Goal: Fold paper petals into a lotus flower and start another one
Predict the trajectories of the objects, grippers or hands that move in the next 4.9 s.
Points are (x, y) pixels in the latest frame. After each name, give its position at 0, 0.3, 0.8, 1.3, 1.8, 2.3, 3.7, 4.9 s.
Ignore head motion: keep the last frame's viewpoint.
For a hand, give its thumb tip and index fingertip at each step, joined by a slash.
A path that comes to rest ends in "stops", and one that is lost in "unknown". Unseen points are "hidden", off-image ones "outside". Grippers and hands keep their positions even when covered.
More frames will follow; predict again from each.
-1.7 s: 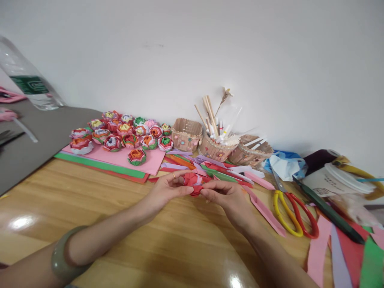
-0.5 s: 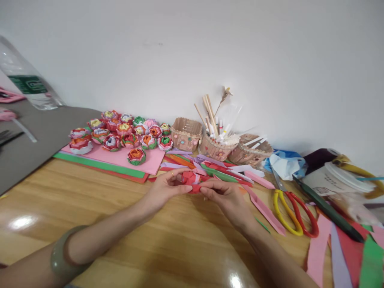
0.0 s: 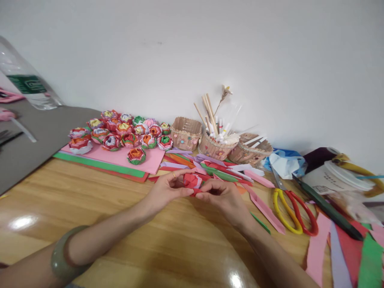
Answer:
left hand: (195, 191)/(194, 171) (195, 192)/(195, 173) (193, 185)/(190, 171) (193, 185)/(189, 170) (189, 182)/(191, 175) (187, 184)/(194, 167) (188, 179)/(192, 159) (189, 177)/(194, 164)
right hand: (195, 193)/(199, 197) (194, 195)/(201, 199) (206, 183)/(201, 182) (208, 186)/(204, 188) (203, 188)/(206, 181) (197, 193)/(200, 191) (200, 191)/(199, 193) (199, 189)/(190, 188)

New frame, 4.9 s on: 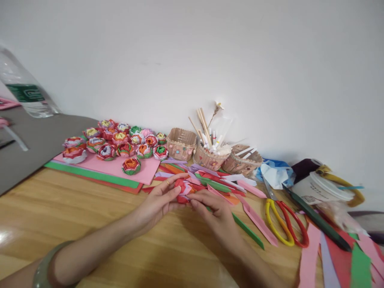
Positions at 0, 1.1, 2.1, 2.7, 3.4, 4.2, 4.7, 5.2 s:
left hand: (182, 188)/(187, 174) (184, 192)/(188, 178) (185, 193)/(188, 180) (183, 191)/(187, 178) (185, 193)/(188, 180) (184, 190)/(184, 172) (183, 191)/(184, 173) (185, 197)/(189, 179)
right hand: (192, 200)/(183, 199) (190, 203)/(187, 207) (190, 203)/(186, 207) (191, 202)/(186, 205) (189, 204)/(188, 209) (199, 197)/(192, 194) (206, 199)/(196, 190) (197, 197)/(190, 197)

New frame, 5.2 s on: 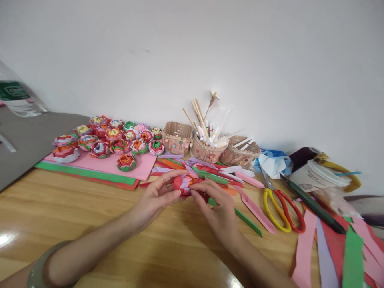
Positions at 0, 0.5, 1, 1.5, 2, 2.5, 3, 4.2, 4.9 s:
right hand: (195, 190)/(188, 191) (192, 193)/(188, 200) (188, 198)/(187, 200) (196, 195)/(189, 195) (194, 194)/(185, 195) (189, 193)/(187, 199) (191, 192)/(187, 198) (184, 199)/(184, 204) (188, 196)/(185, 201)

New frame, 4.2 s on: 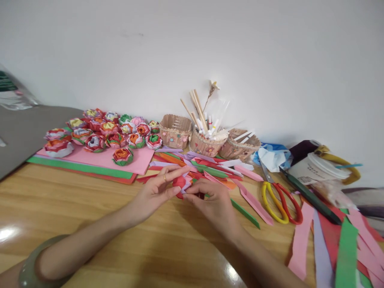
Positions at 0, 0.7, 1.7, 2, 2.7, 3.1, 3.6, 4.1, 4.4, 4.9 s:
red and lilac paper lotus flower: (182, 185) (181, 183) (185, 184) (180, 179) (179, 175) (180, 180) (180, 181) (182, 184) (182, 184) (180, 182)
left hand: (181, 187)/(191, 169) (181, 185)/(188, 168) (178, 179)/(185, 168) (176, 175)/(180, 165) (170, 171)/(179, 156) (172, 177)/(181, 158) (178, 184)/(185, 162) (177, 186)/(187, 167) (179, 187)/(188, 171) (176, 182)/(184, 168)
right hand: (182, 193)/(182, 198) (186, 189)/(183, 194) (186, 193)/(188, 200) (189, 186)/(183, 186) (199, 196)/(182, 187) (195, 192)/(184, 190) (193, 186)/(187, 186) (192, 189)/(185, 195) (194, 190)/(187, 193) (188, 186)/(184, 196)

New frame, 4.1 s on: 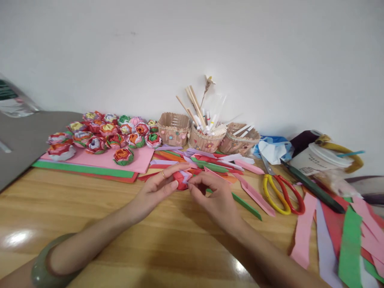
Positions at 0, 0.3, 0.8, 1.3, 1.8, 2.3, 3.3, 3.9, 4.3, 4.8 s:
red and lilac paper lotus flower: (182, 180) (182, 180) (180, 178) (181, 179) (182, 182) (182, 182) (181, 181) (177, 175) (175, 174) (181, 181)
left hand: (177, 182)/(186, 163) (179, 183)/(187, 167) (176, 178)/(183, 164) (178, 179)/(186, 166) (182, 181)/(189, 170) (182, 182)/(192, 172) (182, 182)/(188, 171) (176, 175)/(180, 163) (173, 172)/(177, 161) (181, 185)/(184, 165)
right hand: (191, 184)/(186, 190) (194, 185)/(187, 189) (188, 181)/(184, 191) (185, 183)/(182, 187) (182, 189)/(183, 192) (185, 188)/(184, 192) (184, 185)/(184, 191) (192, 179)/(187, 178) (191, 188)/(178, 182) (190, 181)/(186, 186)

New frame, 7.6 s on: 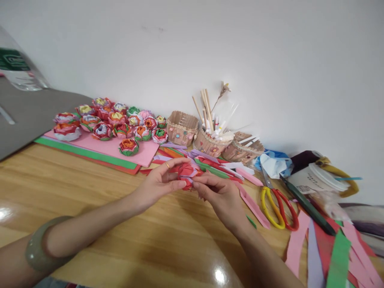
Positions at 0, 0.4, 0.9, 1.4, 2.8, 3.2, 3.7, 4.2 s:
left hand: (187, 182)/(191, 162) (189, 186)/(191, 165) (189, 187)/(192, 166) (188, 186)/(192, 167) (176, 162)/(189, 158) (181, 172)/(187, 159) (186, 179)/(193, 165) (188, 181)/(189, 160)
right hand: (193, 183)/(187, 185) (190, 186)/(187, 191) (188, 188)/(188, 194) (187, 189)/(188, 194) (203, 182)/(192, 173) (197, 181)/(189, 180) (193, 183)/(189, 184) (196, 184)/(191, 187)

